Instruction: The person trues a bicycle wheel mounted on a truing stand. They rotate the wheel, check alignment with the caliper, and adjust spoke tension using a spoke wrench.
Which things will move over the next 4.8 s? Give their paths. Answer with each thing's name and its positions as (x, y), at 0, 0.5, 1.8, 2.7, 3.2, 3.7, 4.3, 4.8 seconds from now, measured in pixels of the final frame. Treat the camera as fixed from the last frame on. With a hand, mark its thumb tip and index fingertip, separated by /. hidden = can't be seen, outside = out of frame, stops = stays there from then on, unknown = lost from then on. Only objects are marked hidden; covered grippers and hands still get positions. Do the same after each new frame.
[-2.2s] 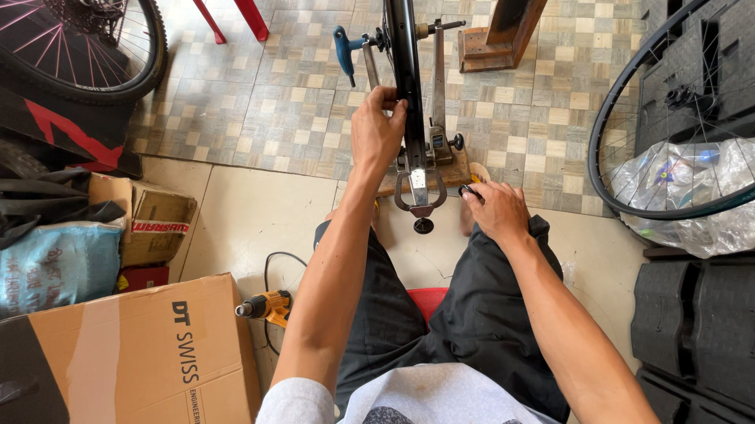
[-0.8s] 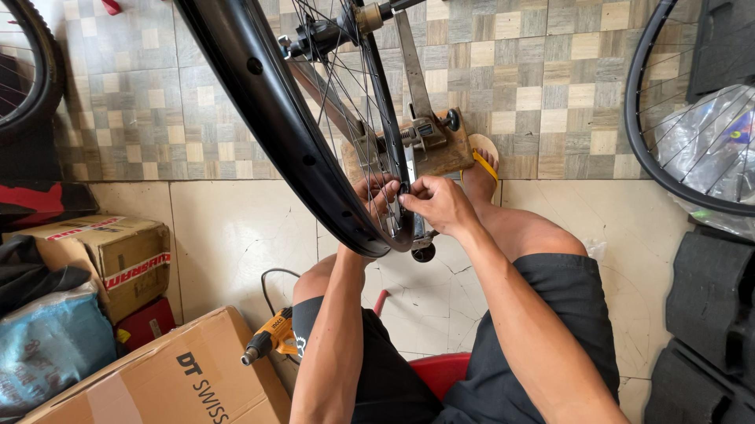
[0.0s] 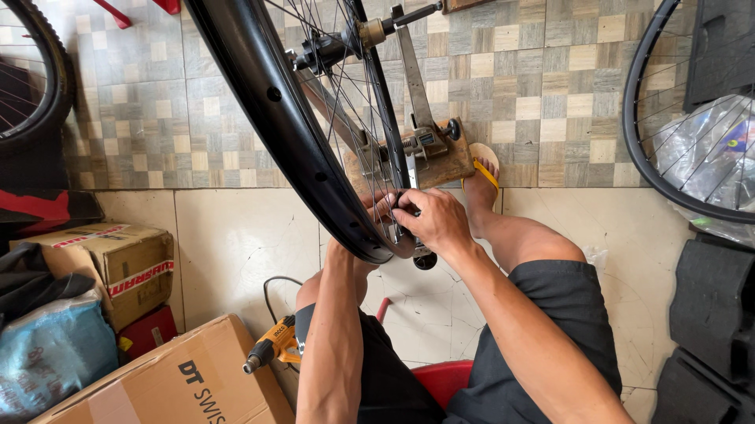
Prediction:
black bicycle wheel without tire: (316, 87) (318, 89) (324, 82) (328, 77) (324, 80) (325, 73) (365, 123) (375, 105)
small black spoke wrench: (398, 203) (408, 205) (406, 201) (404, 188) (410, 182) (417, 182) (478, 216) (486, 242)
left hand: (392, 195)/(401, 192) (406, 192)/(386, 210) (400, 191)/(399, 198) (382, 178)/(381, 183) (404, 187)/(396, 182) (402, 185)/(390, 176) (342, 161)/(343, 133) (371, 138)/(354, 112)
right hand: (394, 213)/(403, 206) (405, 209)/(407, 205) (402, 206)/(408, 200) (408, 194)/(412, 189) (413, 189)/(418, 186) (420, 189)/(425, 184) (479, 229)/(487, 218) (488, 255)/(495, 241)

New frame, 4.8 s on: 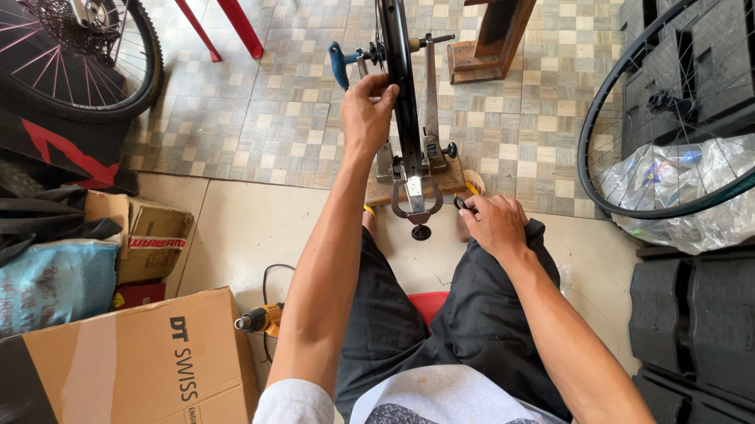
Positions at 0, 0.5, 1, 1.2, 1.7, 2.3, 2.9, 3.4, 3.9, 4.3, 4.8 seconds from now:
left hand: (394, 85)/(386, 76) (399, 123)/(396, 116) (407, 158)/(399, 148) (407, 123)/(391, 111) (399, 136)/(395, 131) (397, 111)/(388, 102) (400, 116)/(390, 106) (403, 145)/(397, 138) (403, 145)/(396, 141) (398, 116)/(388, 107) (398, 128)/(385, 119)

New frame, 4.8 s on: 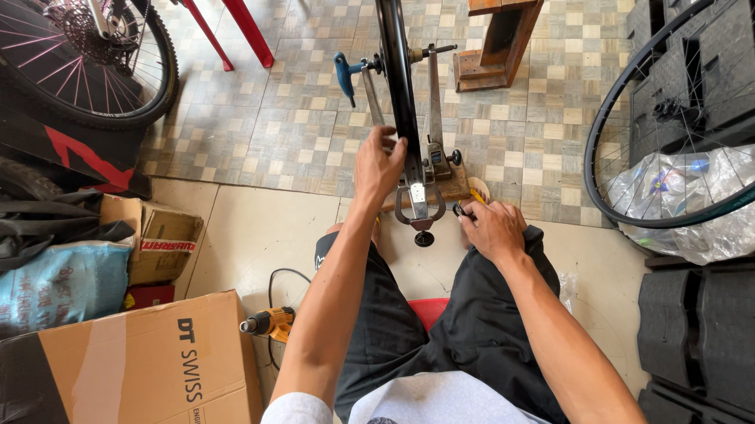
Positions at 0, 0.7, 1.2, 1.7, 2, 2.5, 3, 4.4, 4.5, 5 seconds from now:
black bicycle wheel without tire: (398, 73) (397, 71) (399, 72) (398, 73) (399, 73) (398, 71) (398, 73) (394, 84) (392, 88) (375, 114)
small black spoke wrench: (460, 211) (459, 212) (458, 213) (458, 214) (459, 216) (458, 213) (458, 213) (456, 210) (454, 204) (426, 185)
left hand: (402, 140)/(391, 132) (402, 130)/(390, 122) (404, 150)/(393, 142) (405, 156)/(399, 152) (404, 164)/(400, 163) (402, 134)/(393, 129) (399, 132)/(392, 129) (394, 173)/(394, 164) (388, 177)/(390, 167) (385, 197)/(387, 199)
right hand: (461, 219)/(468, 212) (460, 220)/(468, 214) (460, 222)/(468, 214) (460, 224)/(468, 216) (460, 224)/(466, 218) (461, 222)/(468, 214) (460, 223)/(468, 216) (458, 218)/(464, 212) (455, 208)/(461, 205) (427, 187)/(431, 189)

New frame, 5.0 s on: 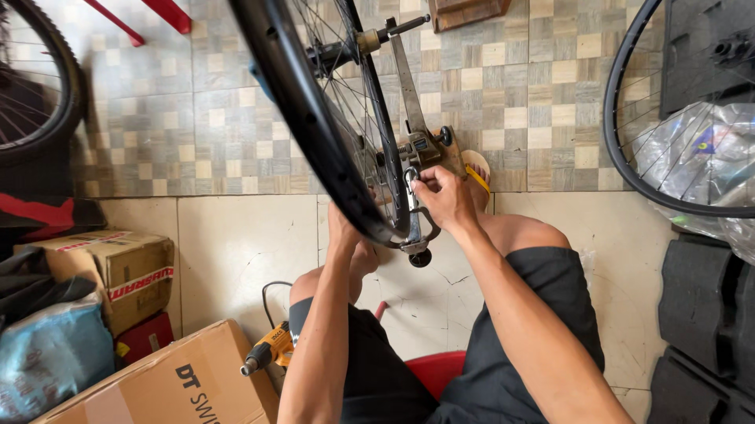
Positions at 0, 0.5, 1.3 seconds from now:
black bicycle wheel without tire: (330, 80) (307, 94) (315, 107)
small black spoke wrench: (412, 178) (398, 190) (399, 203)
left hand: (365, 193)/(367, 190) (388, 183)/(386, 183) (396, 190)/(382, 209)
right hand: (414, 183)/(419, 180) (398, 198)/(406, 197) (397, 205)/(395, 200)

